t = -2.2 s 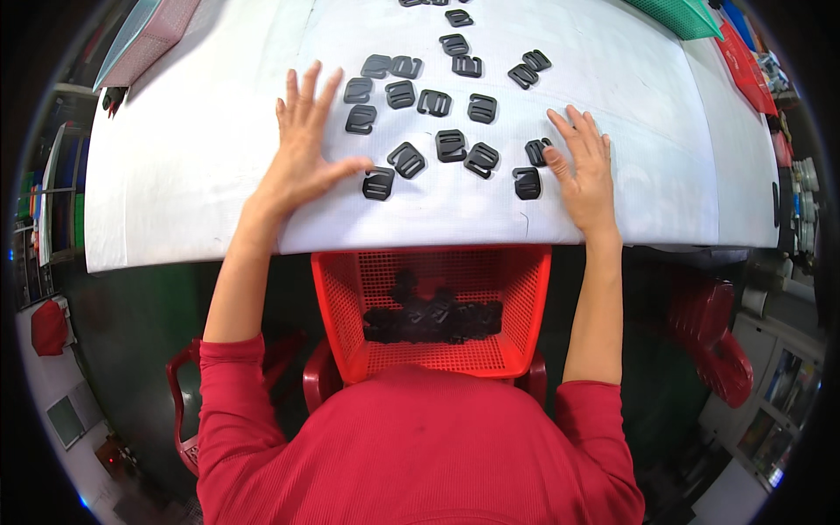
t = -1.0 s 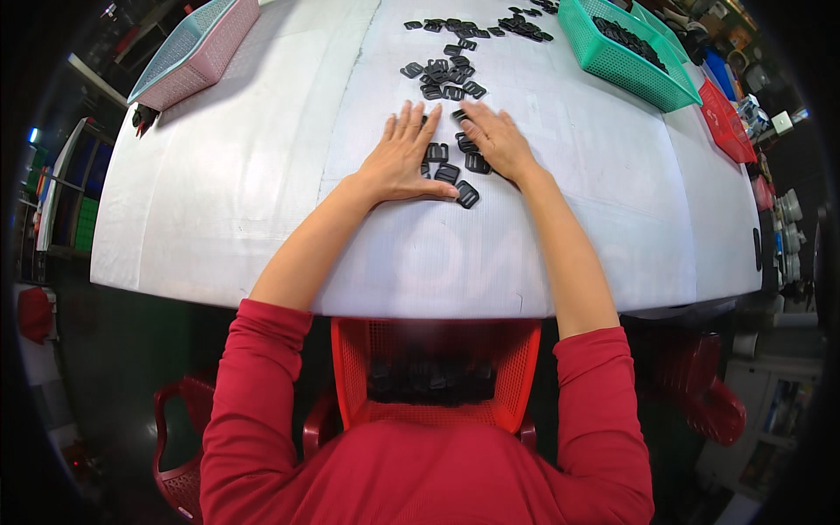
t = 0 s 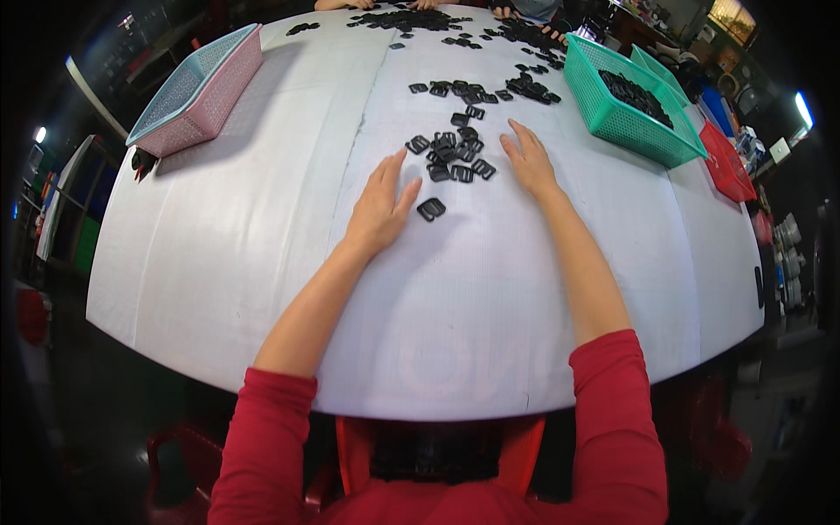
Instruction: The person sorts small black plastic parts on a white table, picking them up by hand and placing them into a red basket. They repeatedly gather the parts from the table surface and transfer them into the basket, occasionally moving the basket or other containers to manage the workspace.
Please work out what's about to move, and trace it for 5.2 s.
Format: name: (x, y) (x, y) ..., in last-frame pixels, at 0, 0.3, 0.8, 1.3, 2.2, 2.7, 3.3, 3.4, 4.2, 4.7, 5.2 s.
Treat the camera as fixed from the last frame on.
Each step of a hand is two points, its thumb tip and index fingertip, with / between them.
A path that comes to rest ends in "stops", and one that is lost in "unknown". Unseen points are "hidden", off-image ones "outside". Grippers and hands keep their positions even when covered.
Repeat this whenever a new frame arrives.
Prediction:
bunch of black plastic buckles: (453, 151) (453, 151) (427, 172) (475, 291) stops
left hand: (414, 183)/(401, 152) (419, 191)/(404, 157) (401, 176)/(387, 147) (394, 151)/(382, 131) (394, 338)/(405, 313) (395, 284)/(397, 266) (399, 238)/(400, 226) (402, 233)/(400, 230) (365, 227)/(371, 205) (458, 288)/(472, 268) (480, 282)/(485, 263)
right hand: (504, 138)/(512, 123) (452, 84)/(465, 73) (417, 189)/(415, 179) (443, 146)/(440, 132) (456, 324)/(449, 296) (426, 277)/(426, 251) (454, 229)/(454, 210) (448, 223)/(447, 196) (505, 176)/(510, 163) (511, 342)/(517, 322) (502, 273)/(506, 258)

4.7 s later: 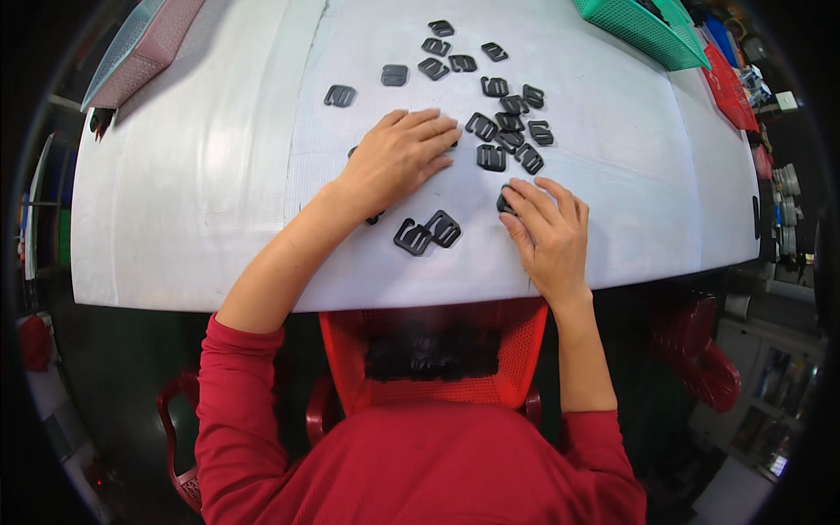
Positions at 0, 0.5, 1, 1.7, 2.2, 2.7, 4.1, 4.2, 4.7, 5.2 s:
bunch of black plastic buckles: (479, 155) (479, 155) (479, 155) (479, 155) (479, 155) (479, 155) (479, 155) (479, 155) (456, 171) (444, 203)
left hand: (443, 153)/(458, 130) (467, 148)/(472, 128) (452, 163)/(456, 129) (426, 105)/(438, 86) (513, 108)/(514, 94) (488, 88)/(493, 74) (334, 156)/(348, 132) (336, 171)/(350, 146) (395, 249)/(357, 147) (437, 265)/(445, 151)
right hand: (507, 211)/(512, 189) (492, 139)/(496, 123) (475, 126)/(476, 116) (544, 94)/(541, 82) (557, 109)/(558, 99) (553, 132)/(548, 123) (494, 207)/(504, 165) (434, 252)/(429, 229) (532, 148)/(549, 116) (443, 209)/(451, 158)

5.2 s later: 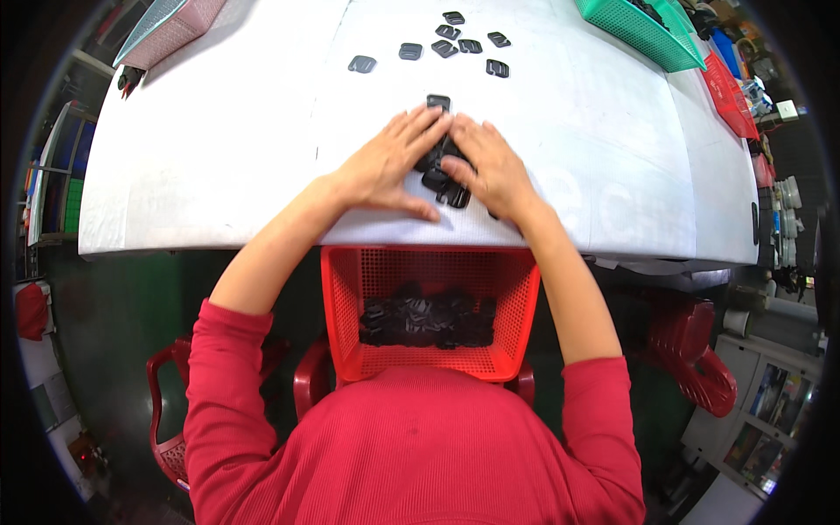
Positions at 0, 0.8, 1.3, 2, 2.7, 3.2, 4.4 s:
bunch of black plastic buckles: (446, 46) (438, 56) (450, 160) hidden hidden hidden hidden
bunch of black plastic buckles: outside outside outside outside outside (435, 11) (435, 70)
left hand: (434, 220)/(446, 116) (427, 101)/(397, 29) (431, 211)/(447, 123) (431, 64)/(443, 56) (436, 71)/(451, 62) (417, 50)/(433, 43) (398, 81)/(408, 56)
right hand: (442, 166)/(452, 127) (468, 54)/(489, 31) (451, 167)/(448, 122) (513, 28)/(544, 3) outside outside (454, 124)/(445, 97)

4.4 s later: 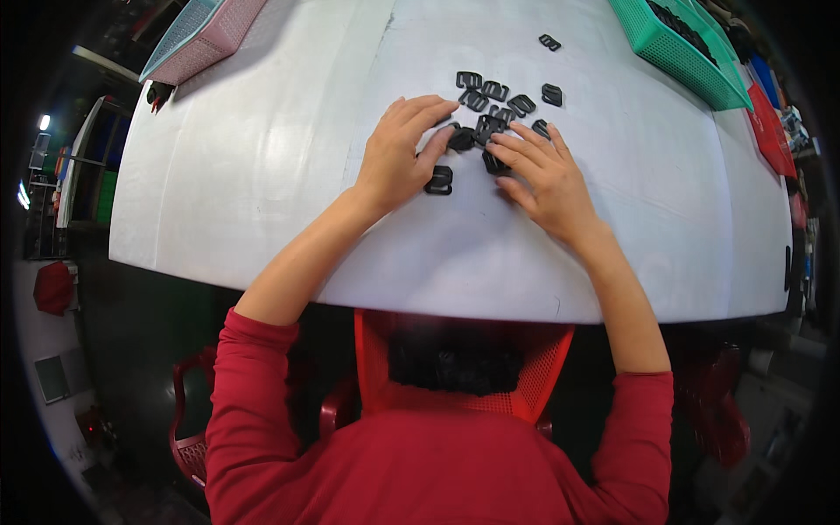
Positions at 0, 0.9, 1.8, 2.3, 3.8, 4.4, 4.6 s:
bunch of black plastic buckles: (486, 125) (480, 161) stops
left hand: (444, 131)/(455, 103) (485, 212)/(482, 203) (428, 176)/(432, 151) (441, 175)/(444, 166) (433, 107)/(434, 92) (411, 87)/(418, 78) (417, 92)/(422, 83)
right hand: (502, 182)/(494, 151) (514, 235)/(515, 219) (500, 215)/(497, 185) (502, 179)/(502, 166) (558, 97)/(553, 80) (537, 66)/(538, 59) (562, 104)/(555, 88)

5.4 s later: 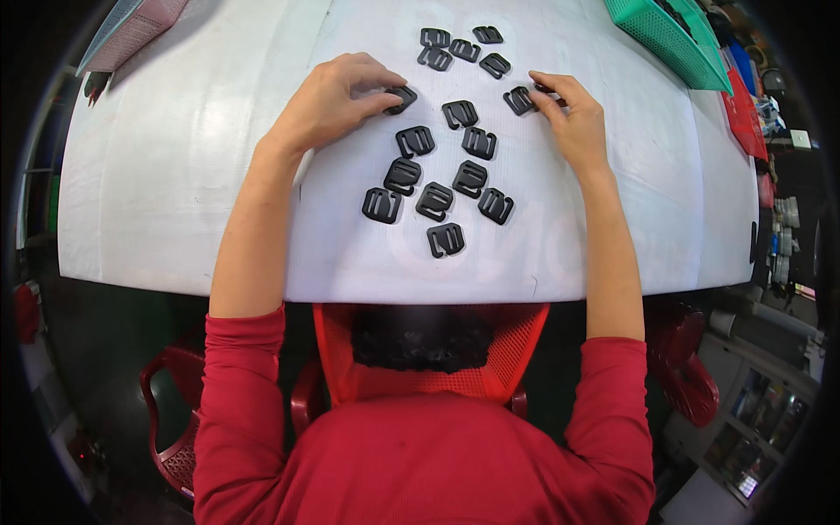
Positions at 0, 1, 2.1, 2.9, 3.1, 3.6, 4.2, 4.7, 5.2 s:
red plastic basket: (427, 352) (427, 352) (427, 352) (427, 352) (427, 352) (517, 393) (775, 274) (757, 66) hidden
bunch of black plastic buckles: (449, 138) (449, 138) (471, 55) hidden hidden hidden hidden hidden hidden
black plastic buckle: (546, 88) (550, 105) hidden hidden hidden hidden hidden hidden hidden
left hand: (390, 97)/(398, 84) (377, 82)/(384, 70) (468, 60)/(460, 23) (369, 335)/(373, 315) (337, 337)/(316, 311) (418, 382)/(436, 337) (585, 135)/(588, 117) (578, 133)/(586, 135) (576, 137)/(587, 138)
right hand: (535, 93)/(532, 81) (557, 115)/(552, 100) (481, 54)/(485, 30) (491, 340)/(501, 302) (543, 327)/(560, 298) (576, 414)/(570, 372) (785, 353)/(780, 315) unknown

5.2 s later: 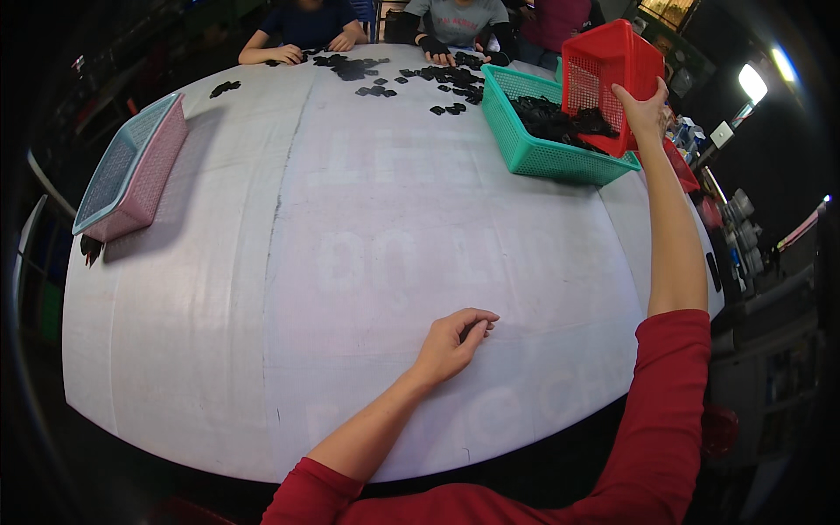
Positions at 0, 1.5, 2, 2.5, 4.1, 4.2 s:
red plastic basket: (610, 85) hidden (583, 323) (623, 259) (597, 198) (597, 198)
left hand: (482, 325)/(494, 319) (660, 516)/(679, 508) (653, 514)/(664, 499) (373, 312)/(382, 307) (255, 201)/(244, 185) (254, 201)/(242, 185)
right hand: (614, 87)/(662, 77) (484, 451)/(476, 429) (560, 394)/(569, 369) (588, 263)/(602, 236) (394, 128)/(406, 111) (383, 129)/(394, 111)

